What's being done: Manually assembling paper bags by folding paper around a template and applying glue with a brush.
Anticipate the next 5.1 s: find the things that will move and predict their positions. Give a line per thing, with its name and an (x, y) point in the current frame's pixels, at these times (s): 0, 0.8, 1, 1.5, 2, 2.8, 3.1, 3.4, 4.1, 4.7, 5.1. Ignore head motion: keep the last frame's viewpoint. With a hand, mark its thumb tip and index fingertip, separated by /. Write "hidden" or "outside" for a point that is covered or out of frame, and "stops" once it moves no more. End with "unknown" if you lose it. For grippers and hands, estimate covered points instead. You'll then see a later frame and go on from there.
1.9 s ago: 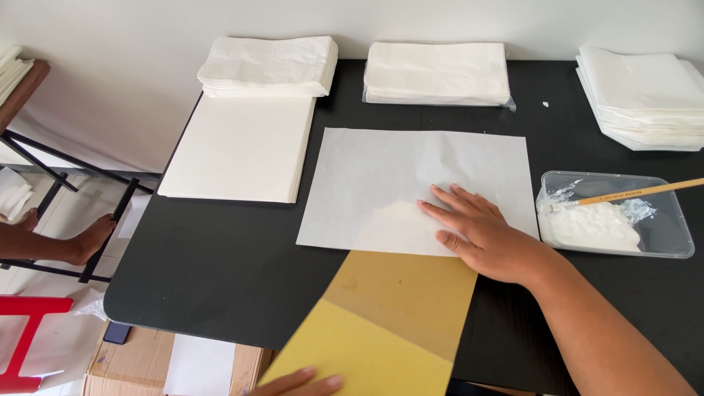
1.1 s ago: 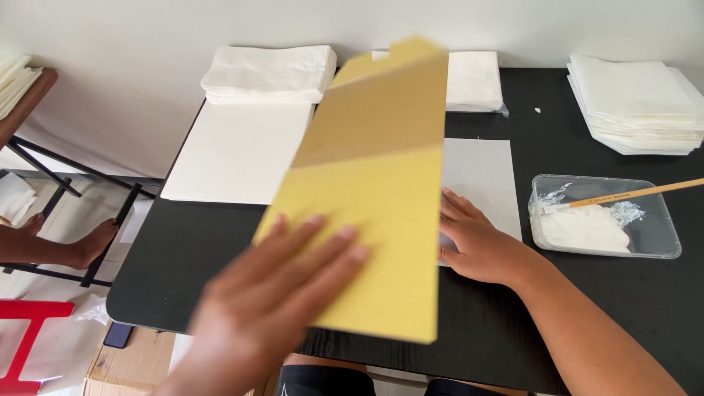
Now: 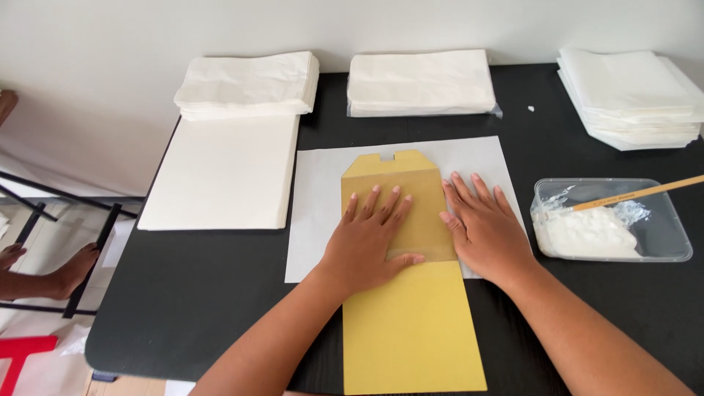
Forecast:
white paper sheet: (403, 209) (409, 199) (409, 197) stops
left hand: (421, 262)/(409, 201) (414, 298)/(416, 219) (414, 298)/(417, 219) (422, 303)/(417, 228) (397, 252)/(392, 197) (371, 233)/(366, 190) (369, 231)/(367, 186) (370, 231)/(366, 187) (370, 232)/(366, 189) stops
right hand: (444, 214)/(446, 185) (456, 205)/(457, 172) (457, 205)/(458, 171) (454, 200)/(457, 173) (433, 220)/(435, 179) (430, 233)/(424, 200) (436, 230)/(423, 192) (435, 230)/(424, 191) (437, 225)/(430, 189) (445, 209)/(436, 181) (443, 209)/(434, 182)

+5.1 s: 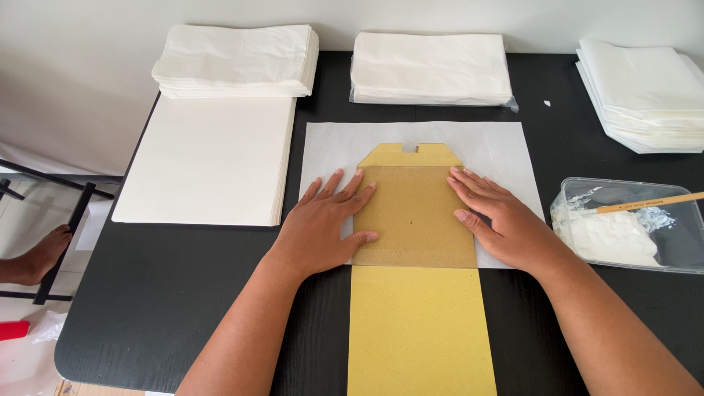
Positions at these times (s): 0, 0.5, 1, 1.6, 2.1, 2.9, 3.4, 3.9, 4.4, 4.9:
white paper sheet: (417, 192) (417, 192) (417, 192) (417, 192) (417, 192) (420, 193) (443, 194) stops
left hand: (376, 237)/(372, 189) (376, 235)/(372, 188) (375, 234)/(371, 187) (375, 236)/(371, 189) (336, 189)/(308, 157) (347, 193)/(296, 144) (377, 213)/(366, 188) (377, 271)/(375, 199) (386, 274)/(388, 201) (392, 302)/(392, 204)
right hand: (456, 211)/(446, 180) (456, 216)/(446, 180) (459, 216)/(447, 182) (457, 215)/(447, 180) (456, 217)/(447, 182) (455, 217)/(444, 181) (456, 216)/(446, 183) (452, 222)/(444, 182) (400, 283)/(397, 218) (400, 279)/(392, 223)

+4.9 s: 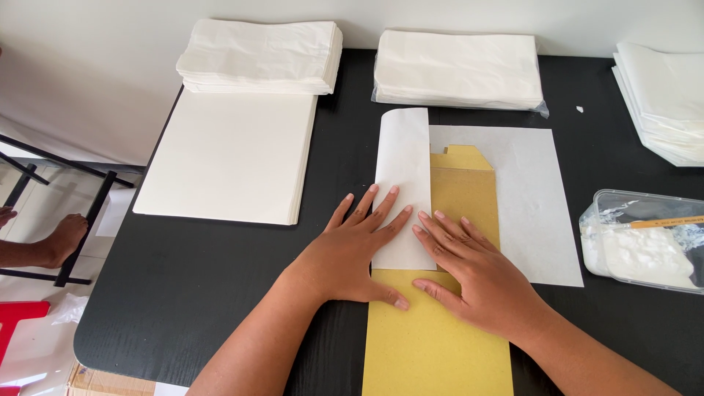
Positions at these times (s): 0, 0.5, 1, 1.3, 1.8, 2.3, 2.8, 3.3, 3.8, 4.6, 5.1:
left hand: (409, 309)/(413, 208) (410, 319)/(421, 210) (410, 320)/(423, 210) (410, 320)/(423, 211) (415, 320)/(426, 213) (423, 317)/(428, 212) (416, 228)/(408, 177) (437, 158)/(408, 117) (404, 159)/(407, 132) (392, 204)/(396, 151) (385, 137)/(389, 113)
right hand: (418, 286)/(412, 228) (418, 294)/(413, 225) (418, 290)/(412, 231) (417, 291)/(413, 226) (417, 289)/(415, 225) (411, 297)/(408, 263) stops

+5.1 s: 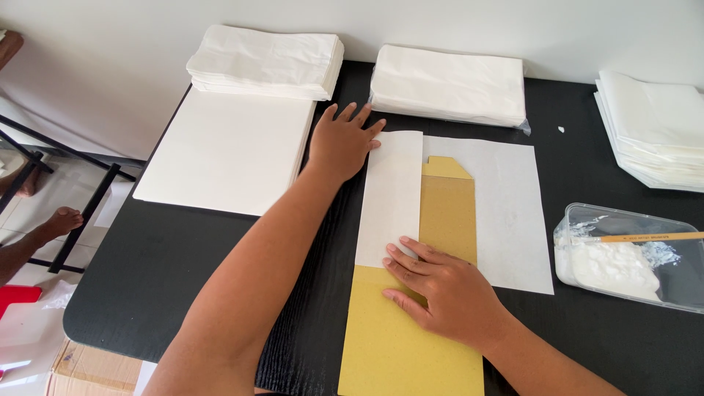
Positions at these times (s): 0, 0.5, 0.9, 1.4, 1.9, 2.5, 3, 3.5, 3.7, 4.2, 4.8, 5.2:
yellow cardboard template: (416, 270) (416, 270) (416, 270) (416, 270) (416, 270) (416, 270) (417, 270) (382, 274) stops
white paper sheet: (452, 211) (453, 207) (453, 207) (451, 205) (446, 203) (448, 202) (456, 206) (424, 209) stops
left hand: (375, 143)/(381, 122) (418, 206)/(415, 169) (423, 209)/(425, 182) (424, 209)/(424, 181) (422, 209)/(424, 177) (421, 209)/(421, 175) (420, 208)/(422, 174) (390, 208)/(394, 178) (388, 208)/(391, 178) (387, 207)/(392, 177) (404, 170)/(389, 134) (400, 207)/(396, 168)
right hand: (388, 295)/(385, 261) (397, 288)/(392, 258) (498, 213)/(490, 199) (486, 219)/(511, 190) (501, 204)/(531, 169) (481, 223)/(517, 175) (407, 290)/(420, 218) (370, 296)/(387, 230) (369, 299)/(383, 233) (368, 315)/(366, 271) stops

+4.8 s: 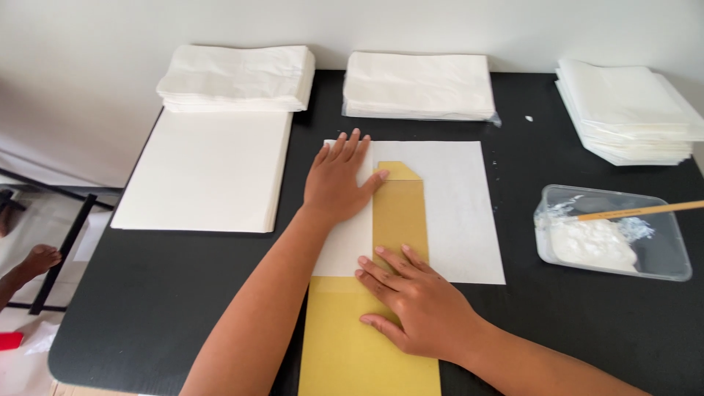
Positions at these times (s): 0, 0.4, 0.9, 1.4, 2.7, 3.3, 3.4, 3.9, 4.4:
wooden glue brush: (644, 210) (644, 210) (690, 213) outside outside outside outside outside outside
left hand: (383, 171)/(365, 137) (383, 207)/(375, 169) (389, 212)/(376, 168) stops
right hand: (362, 320)/(357, 271) (363, 318)/(359, 271) outside outside outside outside outside outside outside

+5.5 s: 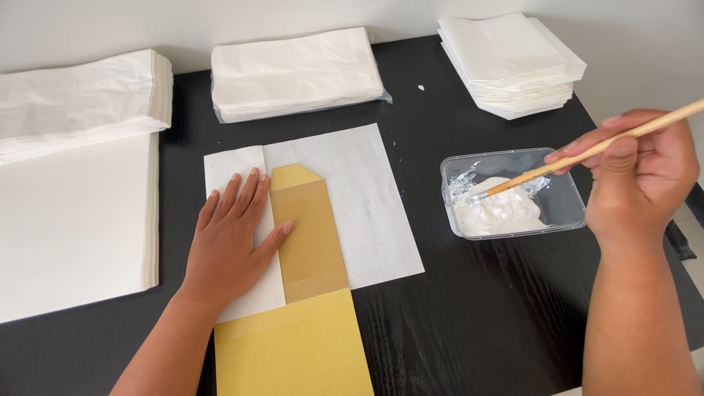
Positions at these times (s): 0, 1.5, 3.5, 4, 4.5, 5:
yellow cardboard template: (283, 300) (283, 300) (270, 328) (282, 296) stops
wooden glue brush: (592, 151) (594, 129) (541, 145) (526, 160) (499, 186) (456, 206)
left hand: (287, 225)/(266, 176) (285, 225)/(266, 176) outside/(284, 349) outside/(293, 317) (131, 331)/(96, 324) (144, 313)/(147, 301)
right hand: (606, 133)/(593, 130) (621, 106)/(610, 110) (594, 127)/(578, 122) unknown

